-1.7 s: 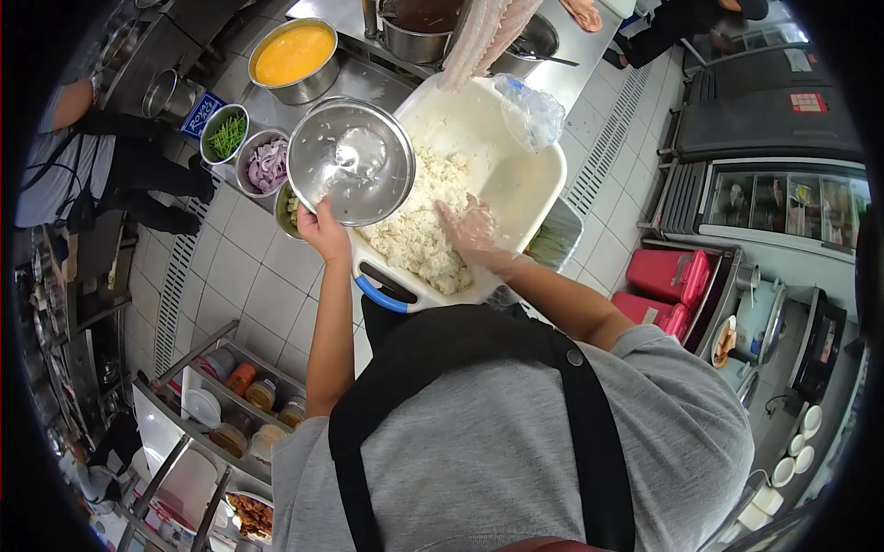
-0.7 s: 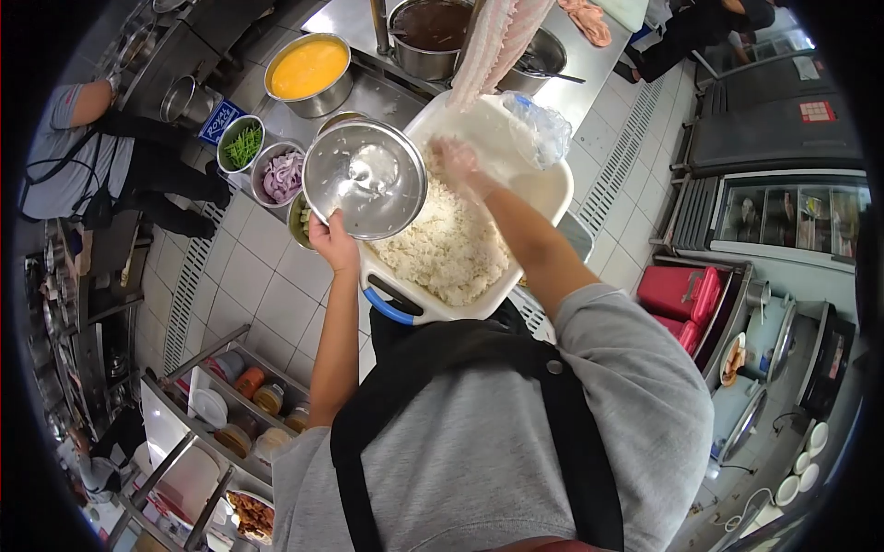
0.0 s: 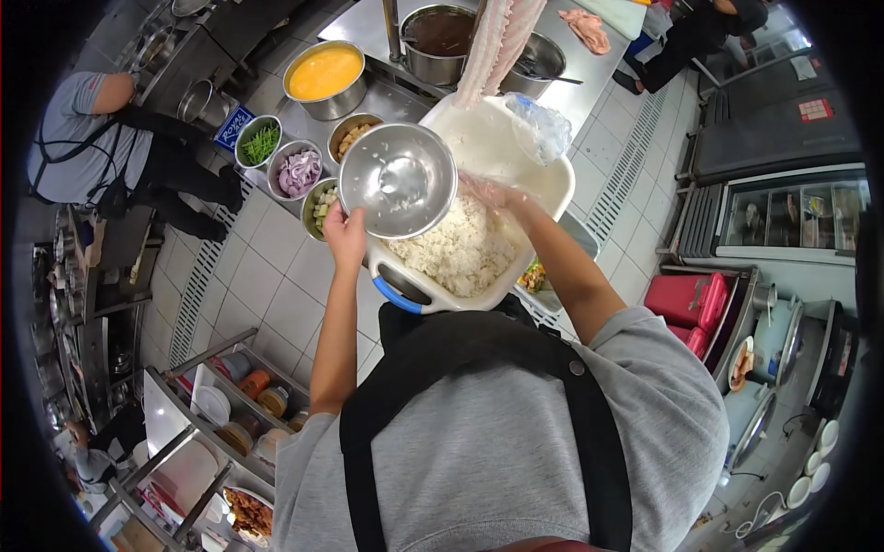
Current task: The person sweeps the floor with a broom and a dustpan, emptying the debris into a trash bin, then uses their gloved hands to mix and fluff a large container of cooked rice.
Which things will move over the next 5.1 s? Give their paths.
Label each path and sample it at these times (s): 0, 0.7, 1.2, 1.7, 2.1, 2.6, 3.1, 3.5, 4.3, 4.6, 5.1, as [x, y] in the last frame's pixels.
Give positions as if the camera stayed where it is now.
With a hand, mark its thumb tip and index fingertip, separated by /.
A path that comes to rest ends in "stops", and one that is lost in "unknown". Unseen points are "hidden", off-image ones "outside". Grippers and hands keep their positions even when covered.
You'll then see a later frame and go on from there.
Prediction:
stainless steel mixing bowl: [398, 181] [399, 206] [487, 263] hidden hidden hidden hidden hidden hidden hidden hidden
metal rice cooker lid: [753, 429] [753, 429] [753, 429] [753, 429] [753, 429] [753, 431] [784, 374] [797, 344] [800, 359] stops
left hand: [358, 207]/[360, 200] [366, 230]/[341, 217] [487, 251]/[493, 220] [703, 398]/[714, 398] [740, 376]/[735, 374] [761, 354]/[758, 352] [774, 328]/[771, 325] [776, 309]/[772, 307] [780, 388]/[778, 389] [773, 407]/[771, 405] [772, 406]/[770, 404]
right hand: [459, 176]/[450, 177] [479, 206]/[490, 186] [597, 345]/[611, 328] [680, 440]/[682, 436] [759, 425]/[758, 428] [763, 435]/[761, 440] [790, 391]/[790, 392] [811, 349]/[812, 351] [753, 413]/[757, 408] [746, 412]/[749, 408] [743, 425]/[748, 417]

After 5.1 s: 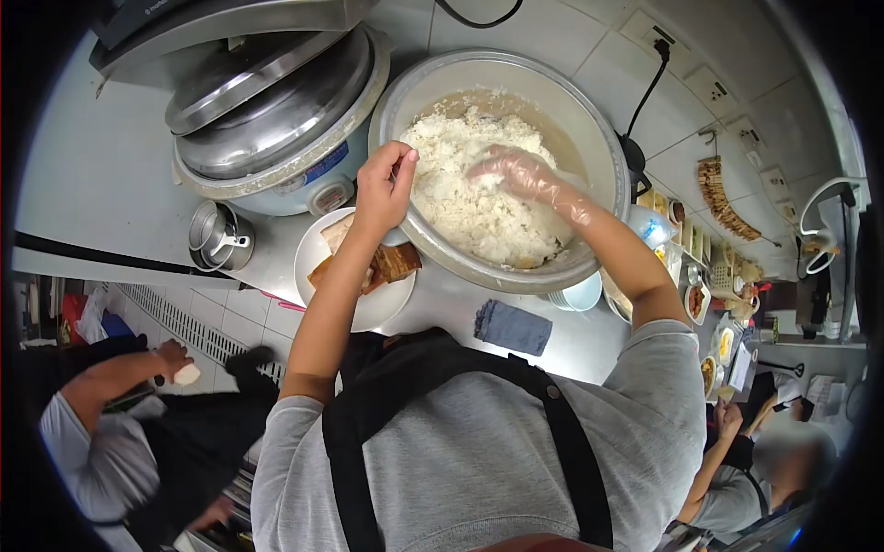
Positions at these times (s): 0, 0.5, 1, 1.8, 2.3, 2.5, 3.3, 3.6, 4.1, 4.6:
cooked white rice: [481, 189] [489, 190] [482, 194] [491, 199] [495, 181] [494, 183] [495, 181] [501, 181] [504, 187] [497, 194]
right hand: [494, 192]/[472, 181] [493, 142]/[504, 132] [441, 110]/[448, 115] [448, 160]/[430, 154] [460, 181]/[458, 163] [478, 159]/[497, 151] [501, 164]/[521, 158] [509, 144]/[527, 131] [504, 129]/[513, 116] [473, 119]/[477, 129]

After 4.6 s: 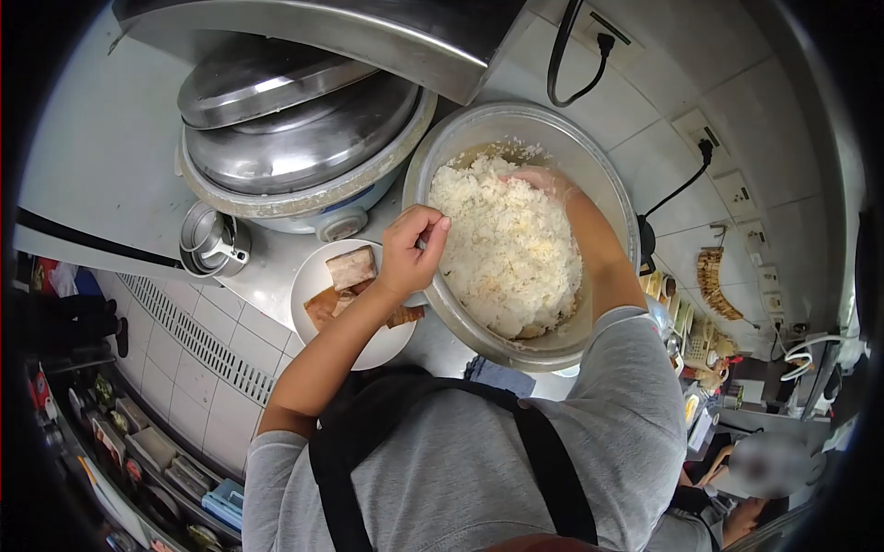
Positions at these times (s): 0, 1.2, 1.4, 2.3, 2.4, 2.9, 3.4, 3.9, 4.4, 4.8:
cooked white rice: [506, 248] [503, 267] [510, 280] [512, 264] [512, 264] [508, 248] stops
right hand: [506, 177]/[505, 186] [432, 220]/[430, 202] [453, 254]/[452, 231] [536, 272]/[570, 241] [532, 287]/[561, 242] [536, 226]/[537, 199] [527, 235]/[544, 196] [480, 203]/[476, 190] [524, 176]/[541, 172] [524, 186]/[535, 175]

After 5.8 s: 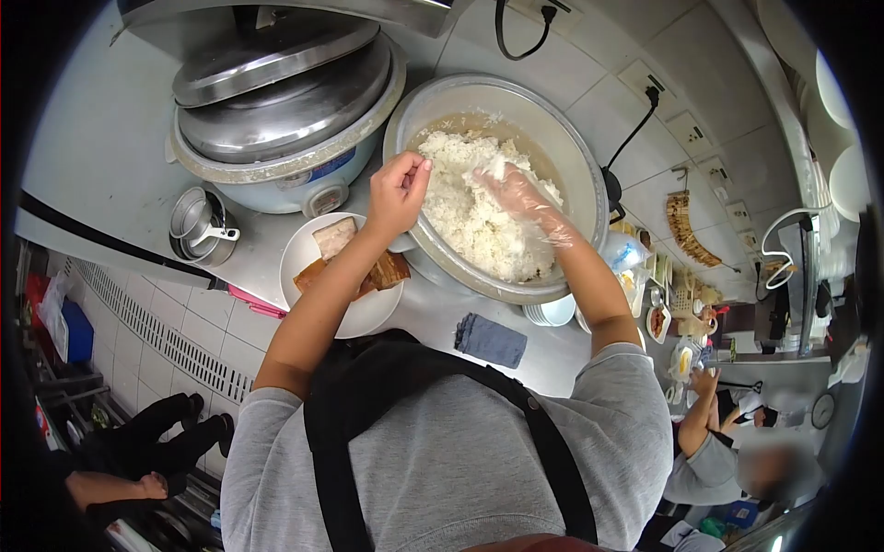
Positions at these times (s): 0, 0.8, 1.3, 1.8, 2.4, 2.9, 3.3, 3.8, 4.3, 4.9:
right hand: [477, 176]/[478, 170] [521, 162]/[529, 157] [472, 133]/[476, 137] [425, 198]/[427, 193] [422, 142]/[421, 147] [425, 187]/[420, 181] [500, 218]/[505, 188] [408, 189]/[402, 174] [457, 221]/[440, 188] [460, 218]/[454, 200]

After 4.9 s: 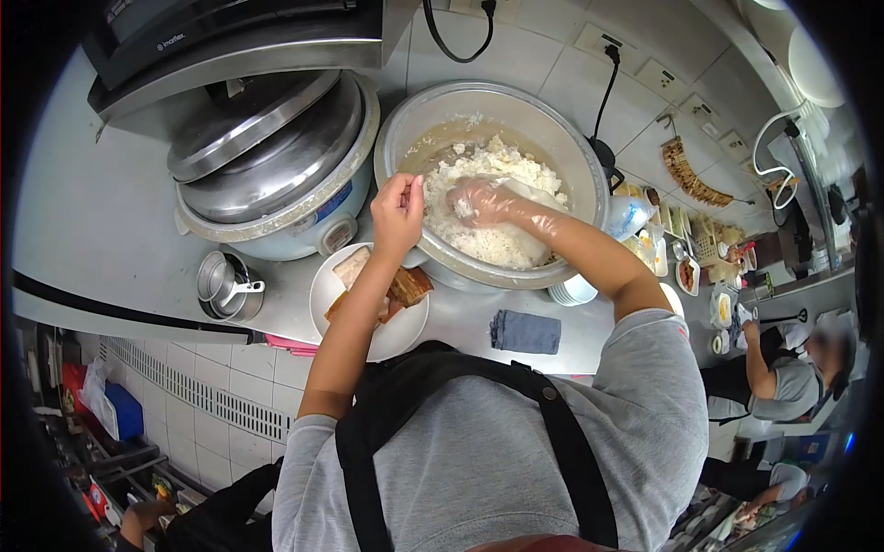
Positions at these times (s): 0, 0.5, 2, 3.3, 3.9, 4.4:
right hand: [462, 222]/[453, 206] [488, 164]/[511, 160] [461, 211]/[449, 172] [462, 200]/[450, 171] [476, 192]/[456, 177] [444, 192]/[438, 170]

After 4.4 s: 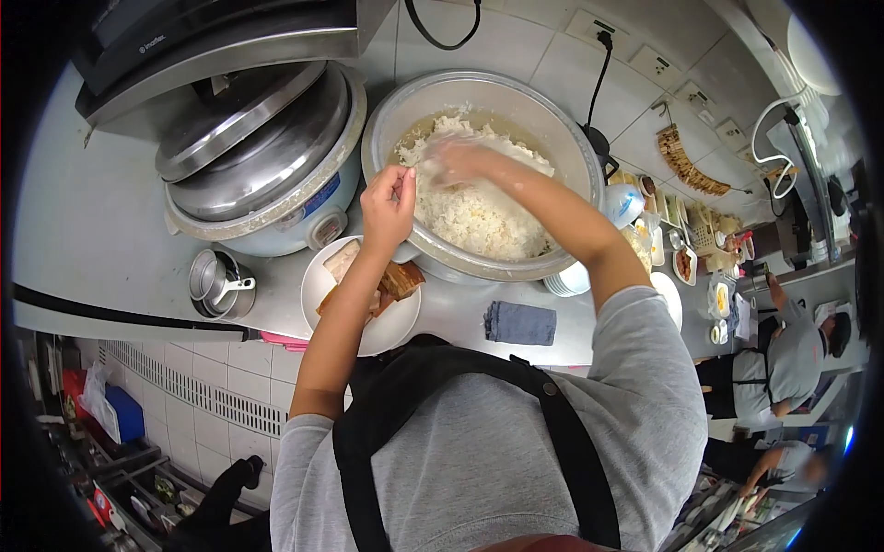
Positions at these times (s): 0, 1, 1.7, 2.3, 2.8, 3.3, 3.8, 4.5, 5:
right hand: [433, 182]/[427, 160] [472, 176]/[473, 155] [450, 143]/[447, 136] [449, 138]/[449, 134] [453, 106]/[452, 114] [501, 113]/[492, 113] [654, 260]/[654, 250] [634, 422]/[633, 421] [636, 434]/[641, 439]

